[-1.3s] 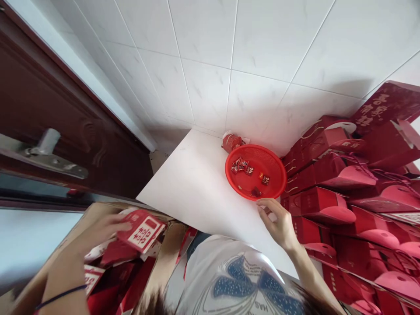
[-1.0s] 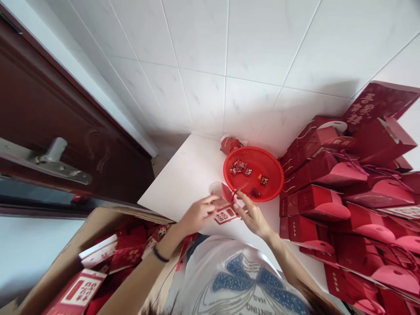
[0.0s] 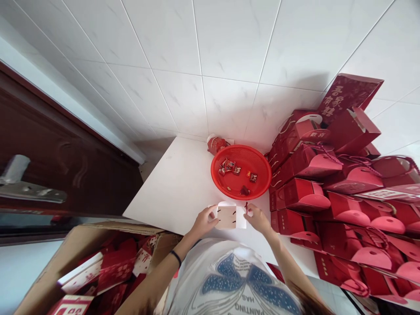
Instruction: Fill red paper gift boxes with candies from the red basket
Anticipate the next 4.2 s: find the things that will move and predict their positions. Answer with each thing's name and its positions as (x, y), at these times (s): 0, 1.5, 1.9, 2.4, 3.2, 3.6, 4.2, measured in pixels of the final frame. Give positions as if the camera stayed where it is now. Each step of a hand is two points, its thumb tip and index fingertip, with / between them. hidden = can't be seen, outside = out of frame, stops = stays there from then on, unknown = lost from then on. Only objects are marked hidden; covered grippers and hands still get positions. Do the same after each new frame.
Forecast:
bunch of red candy packets: hidden hidden hidden (239, 178) (242, 192) (240, 193) (229, 192)
left hand: (216, 220)/(218, 207) (212, 203)/(215, 203) (210, 205)/(214, 204) (220, 194)/(221, 192) (235, 191)/(240, 182) (242, 194)/(239, 197) (229, 187)/(231, 187)
right hand: (246, 213)/(245, 209) (237, 170)/(234, 166) (227, 179)/(225, 169) (231, 172)/(234, 173) (252, 177)/(242, 183) (243, 179)/(236, 182) (228, 190)/(228, 189)

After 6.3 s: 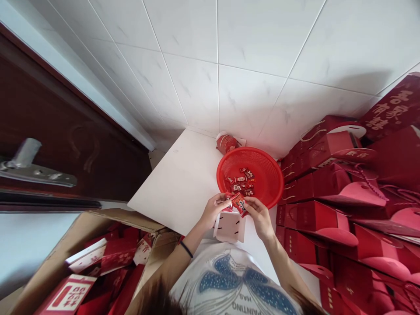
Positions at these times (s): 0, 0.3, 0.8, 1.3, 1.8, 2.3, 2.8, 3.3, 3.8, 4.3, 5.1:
small red paper gift box: (229, 227) (229, 227) (229, 227) (229, 227) (229, 227) (229, 227) (229, 224) (229, 222) (225, 219) (227, 222) (229, 217)
bunch of red candy packets: (231, 203) (232, 202) (223, 206) (222, 206) (223, 209) (215, 210) (216, 226) (215, 224) (212, 225) (219, 225) (226, 220)
red candy packet: hidden hidden hidden hidden hidden (239, 180) (260, 196) (238, 219) (230, 224) (231, 226) (250, 225)
left hand: (233, 201)/(231, 199) (229, 196)/(228, 196) (225, 196)/(222, 196) (225, 197)/(221, 195) (226, 199)/(222, 198) (218, 202)/(215, 200) (220, 222)/(222, 216) (220, 219)/(220, 219) (216, 218)/(216, 216) (224, 219)/(223, 215) (217, 215)/(222, 210)
right hand: (243, 204)/(243, 199) (240, 203)/(242, 199) (242, 183)/(238, 174) (241, 186)/(241, 181) (247, 177)/(247, 179) (234, 178)/(236, 176) (259, 196)/(255, 196) (237, 222)/(240, 228) (230, 212)/(226, 214) (224, 228)/(225, 213) (251, 221)/(252, 214)

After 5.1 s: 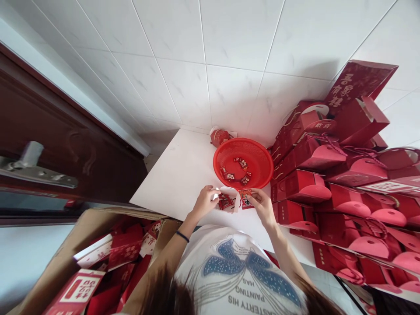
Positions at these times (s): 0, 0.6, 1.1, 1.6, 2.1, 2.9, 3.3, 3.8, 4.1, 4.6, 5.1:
small red paper gift box: (228, 200) (226, 201) (228, 203) (228, 201) (228, 205) (228, 206) (229, 206) (234, 205) (226, 205) (234, 207) (233, 206)
left hand: (216, 198)/(221, 194) (216, 210)/(222, 197) (227, 210)/(230, 202) (228, 208)/(224, 186) (227, 211)/(226, 193) (225, 211)/(226, 200) (225, 210)/(226, 201) (219, 196)/(221, 189) (223, 201)/(227, 199) (231, 206)/(237, 205) (221, 206)/(228, 203)
right hand: (246, 195)/(247, 192) (238, 203)/(236, 198) (234, 208)/(232, 205) (230, 212)/(230, 206) (235, 211)/(236, 208) (235, 203)/(241, 210) (239, 201)/(241, 203) (243, 200)/(243, 199) (237, 201)/(235, 202) (236, 212)/(234, 209) (247, 213)/(247, 212)

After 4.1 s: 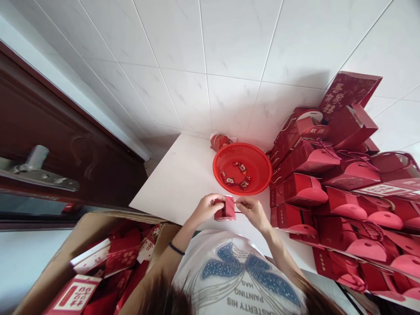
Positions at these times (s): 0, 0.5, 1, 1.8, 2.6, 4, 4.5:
left hand: (223, 205)/(227, 202) (230, 210)/(237, 209) (220, 209)/(227, 207) unknown
right hand: (236, 205)/(234, 206) (236, 216)/(233, 213) (247, 217)/(247, 216) (245, 219)/(243, 217) (245, 216)/(241, 214) (244, 216)/(240, 214) (246, 214)/(242, 209)

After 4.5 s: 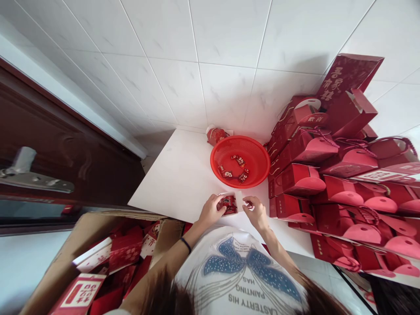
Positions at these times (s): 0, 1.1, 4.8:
right hand: (245, 206)/(241, 201) (245, 204)/(242, 205) (255, 179)/(252, 177)

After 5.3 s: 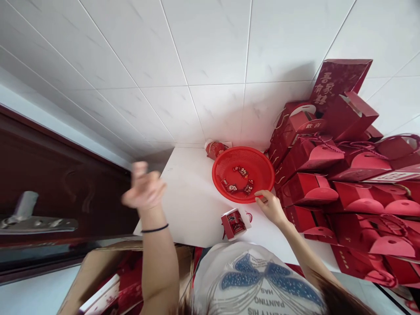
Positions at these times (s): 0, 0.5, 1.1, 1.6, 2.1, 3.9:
small red wrapped candy: (232, 188) (232, 183) (232, 179) (231, 181) (229, 183) hidden
left hand: (145, 176)/(156, 162) (235, 190)/(238, 186) (232, 181)/(235, 179) (237, 194)/(238, 191) (227, 182)/(232, 180) (241, 237)/(241, 235)
right hand: (257, 198)/(254, 197) (260, 210)/(256, 209) (261, 208)/(256, 206) (261, 208)/(256, 207) (258, 197)/(254, 197) (249, 225)/(247, 229)

